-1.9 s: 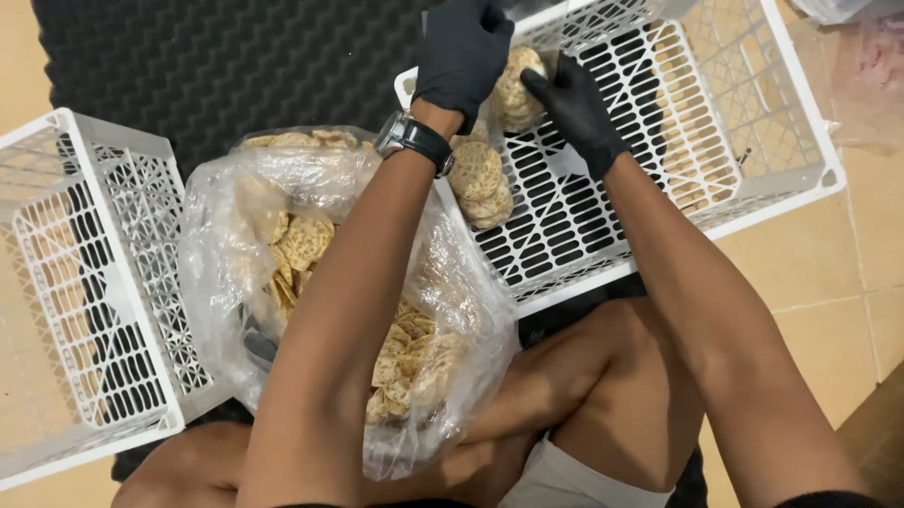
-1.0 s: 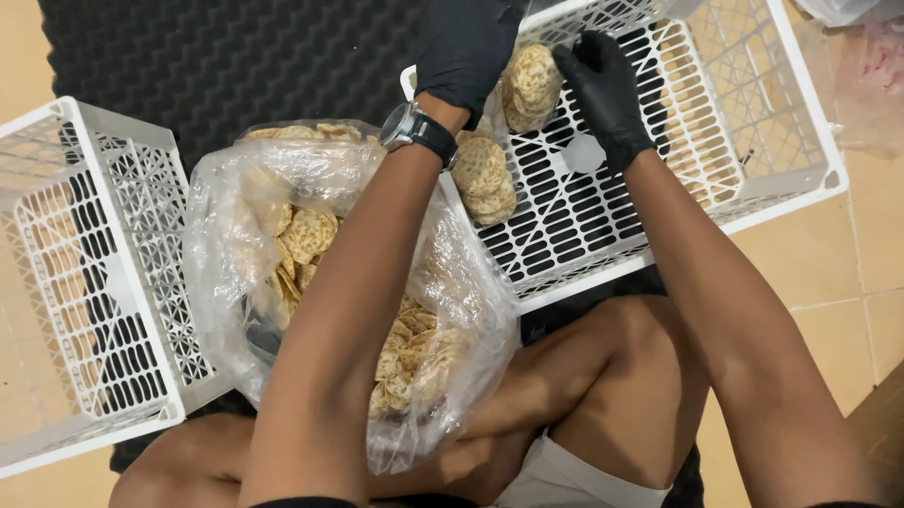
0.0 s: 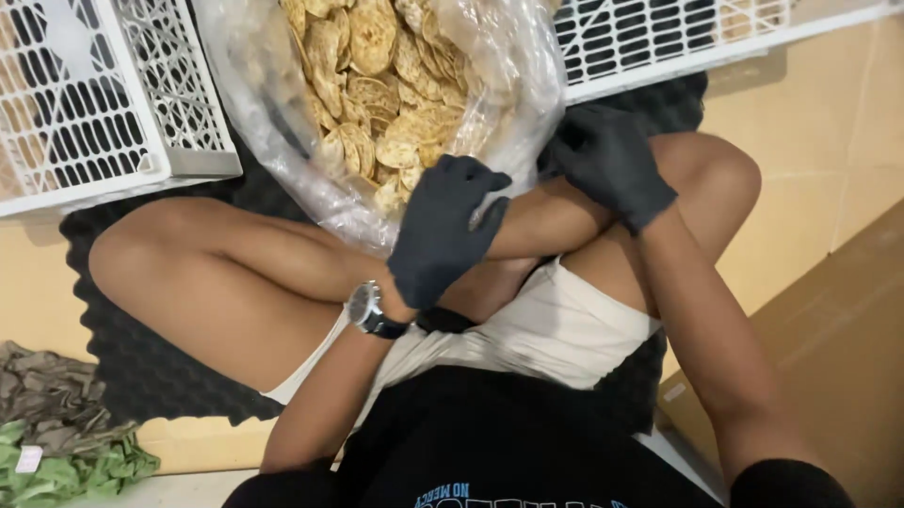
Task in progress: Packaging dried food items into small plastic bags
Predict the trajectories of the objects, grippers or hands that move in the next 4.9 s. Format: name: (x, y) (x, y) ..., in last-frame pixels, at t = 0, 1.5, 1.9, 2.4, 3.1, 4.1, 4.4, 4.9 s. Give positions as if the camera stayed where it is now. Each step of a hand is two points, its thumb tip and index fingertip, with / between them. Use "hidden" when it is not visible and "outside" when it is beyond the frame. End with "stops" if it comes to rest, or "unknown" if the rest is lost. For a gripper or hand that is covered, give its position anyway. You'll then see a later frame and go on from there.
small clear plastic bag: hidden hidden (565, 271) (532, 285) (508, 268) (486, 335) (491, 330) (487, 338)
left hand: (507, 199)/(509, 182) (441, 251)/(454, 234) (480, 284)/(513, 279) (419, 260)/(429, 241) (390, 250)/(395, 251) (458, 327)/(452, 332) (458, 324)/(456, 341) (458, 324)/(459, 333)
right hand: (552, 143)/(561, 140) (568, 120)/(575, 120) (620, 260)/(628, 244) (650, 300)/(639, 293) (632, 254)/(625, 268) (522, 326)/(532, 307) (538, 293)/(534, 300) (516, 297)/(523, 299)

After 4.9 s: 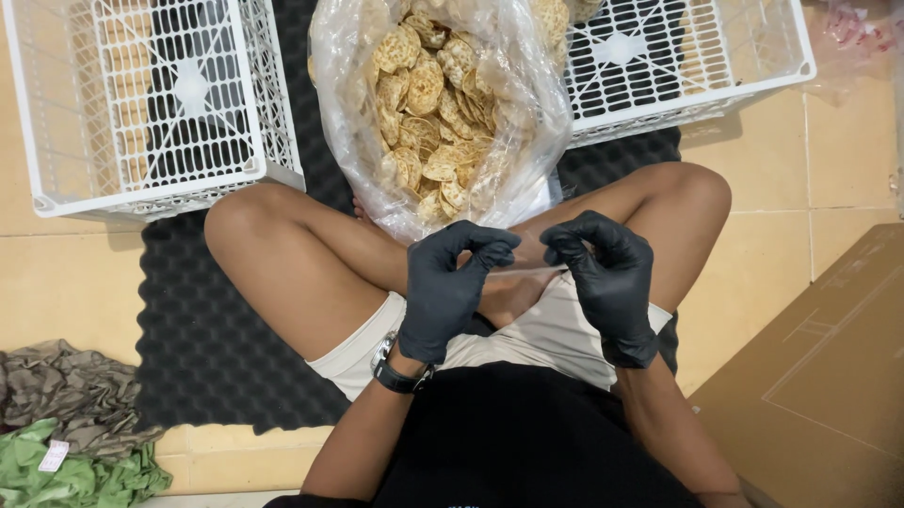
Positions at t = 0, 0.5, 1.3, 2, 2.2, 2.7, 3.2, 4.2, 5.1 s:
small clear plastic bag: (530, 258) (532, 263) (528, 262) (524, 281) (518, 288) (512, 281) (503, 284) (524, 317) (520, 230)
left hand: (510, 239)/(512, 243) (501, 235)/(509, 247) (492, 228)/(505, 213) (518, 243)/(524, 251) (532, 248)/(522, 249) (493, 236)/(501, 233) (482, 218)/(487, 254) (494, 258)/(504, 256) (485, 222)/(481, 210)
right hand: (550, 231)/(555, 234) (577, 225)/(568, 238) (559, 230)/(553, 245) (540, 235)/(540, 242) (552, 230)/(544, 247) (551, 237)/(543, 229) (525, 246)/(524, 249) (541, 243)/(548, 242) (575, 196)/(614, 149)

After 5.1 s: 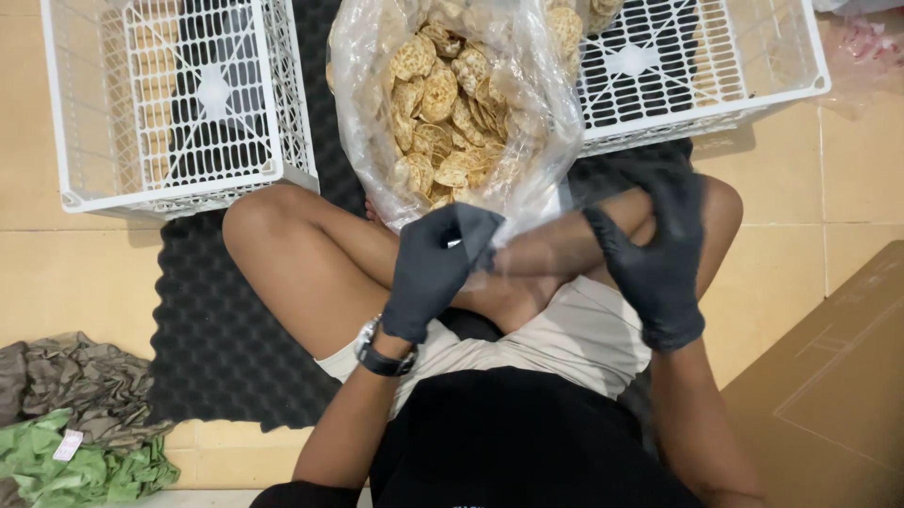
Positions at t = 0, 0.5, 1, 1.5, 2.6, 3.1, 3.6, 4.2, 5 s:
small clear plastic bag: (530, 233) (489, 227) (499, 228) (493, 230) (462, 203) (477, 228) (479, 243) (483, 254) (476, 211)
left hand: (495, 225)/(491, 213) (479, 228)/(469, 244) (463, 235)/(457, 225) (469, 228)/(459, 233) (430, 168)/(429, 170) (435, 160)/(434, 178) (432, 164)/(428, 152) (460, 165)/(452, 197) (469, 224)/(467, 210)
right hand: (585, 201)/(625, 155) (527, 233)/(529, 217) (535, 222)/(541, 211) (522, 234)/(522, 222) (525, 240)/(503, 232) (502, 251)/(530, 208) (525, 256)/(517, 239) (526, 265)/(517, 257) (496, 217)/(497, 206)

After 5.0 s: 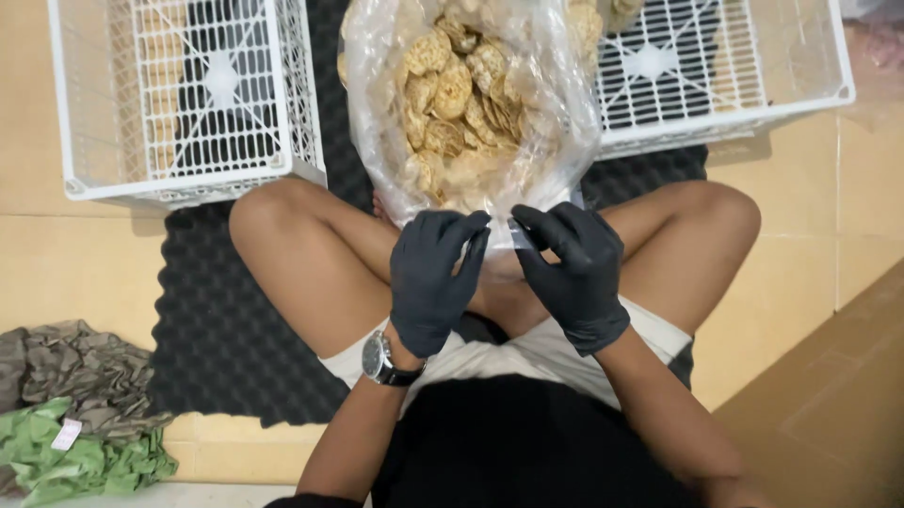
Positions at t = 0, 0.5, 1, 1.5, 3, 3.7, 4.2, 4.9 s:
small clear plastic bag: (494, 214) (473, 191) (458, 187) (458, 182) (487, 226) (494, 247) (495, 262) (485, 249)
round tempeh chip: hidden hidden (450, 85) (452, 90) (477, 211) (481, 209) (483, 223) (482, 217)
left hand: (486, 227)/(486, 214) (455, 197)/(451, 189) (443, 187)/(439, 185) (441, 185)/(434, 189) (486, 246)/(483, 242) (412, 185)/(484, 166) (477, 194)/(507, 192) (478, 194)/(508, 188)
right hand: (515, 222)/(517, 211) (510, 131)/(504, 111) (475, 108)/(464, 66) (482, 94)/(471, 80) (525, 236)/(538, 251) (518, 293)/(525, 289) (524, 300)/(517, 286) (484, 288)/(483, 273)

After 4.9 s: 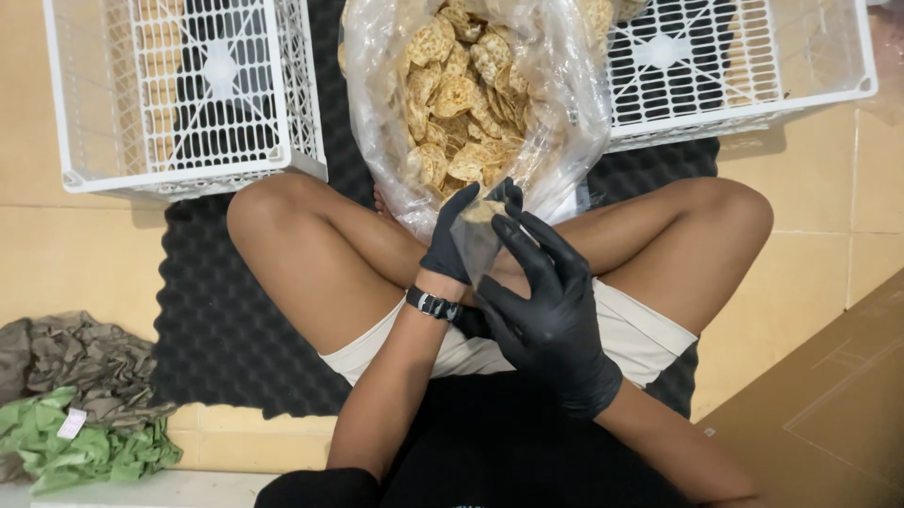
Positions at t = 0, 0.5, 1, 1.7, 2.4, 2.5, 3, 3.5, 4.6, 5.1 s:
small clear plastic bag: (483, 247) (480, 247) (450, 213) (454, 212) (459, 230) (462, 228) (477, 230) (481, 241) (489, 239) (485, 251)
round tempeh chip: (482, 212) (472, 200) (442, 171) (446, 172) (449, 193) (452, 192) (460, 194) (462, 198) (475, 196) (482, 204)
round tempeh chip: (453, 96) (453, 96) (453, 96) (460, 109) (553, 223) (555, 238) (501, 265) (478, 247) (476, 221) (473, 219)
left hand: (478, 188)/(508, 182) (462, 173)/(493, 165) (440, 136)/(472, 142) (433, 140)/(467, 140) (440, 167)/(471, 165) (443, 167)/(471, 164) (444, 165)/(480, 158) (437, 171)/(476, 160) (440, 169)/(504, 172) (479, 177)/(514, 173)
right hand: (481, 290)/(479, 275) (549, 262)/(529, 232) (479, 120)/(456, 102) (477, 112)/(474, 97) (588, 221)/(597, 196) (573, 270)/(597, 216) (527, 279)/(539, 278) (489, 263)/(488, 250) (520, 235)/(507, 233) (508, 257)/(467, 240)

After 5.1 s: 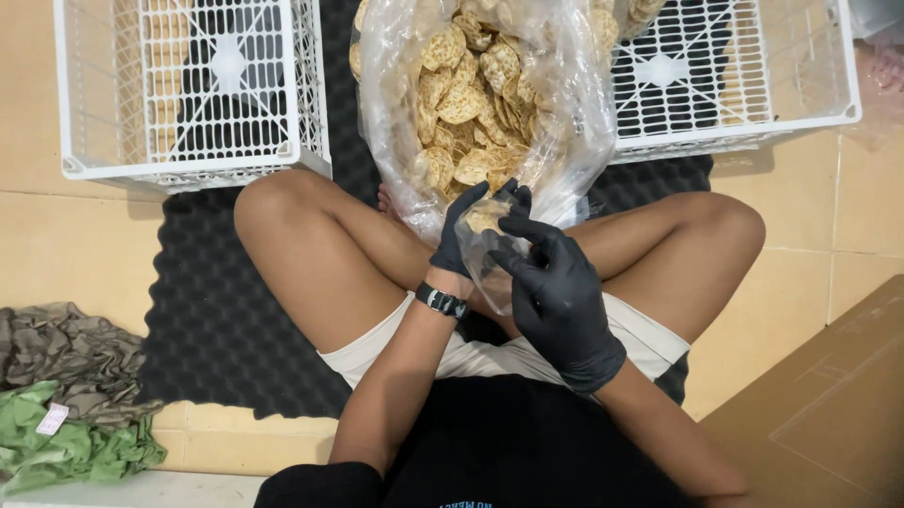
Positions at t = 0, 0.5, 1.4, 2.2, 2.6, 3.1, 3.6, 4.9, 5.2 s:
small clear plastic bag: (493, 254) (497, 236) (470, 214) (464, 217) (475, 235) (481, 241) (490, 261) (508, 249) (506, 246)
round tempeh chip: (489, 209) (492, 201) (457, 169) (449, 176) (466, 193) (469, 195) (469, 205) (487, 205) (493, 198)
round tempeh chip: (483, 222) (489, 211) (453, 185) (446, 192) (466, 209) (469, 214) (475, 229) (486, 225) (489, 219)
round tempeh chip: (460, 103) (460, 103) (460, 103) (481, 124) (581, 201) (520, 301) (478, 280) (495, 251) (498, 249)
left hand: (487, 183)/(520, 181) (481, 180)/(517, 178) (441, 140)/(487, 133) (438, 146)/(471, 143) (451, 172)/(493, 163) (439, 171)/(482, 156) (433, 179)/(464, 180) (439, 189)/(470, 181) (462, 179)/(501, 166)
right hand: (521, 258)/(483, 240) (539, 225)/(507, 204) (543, 119)/(525, 107) (506, 149)/(483, 130) (601, 244)/(606, 208) (556, 362)/(538, 338) (502, 344)/(491, 308) (523, 300)/(525, 287) (533, 291)/(503, 260)

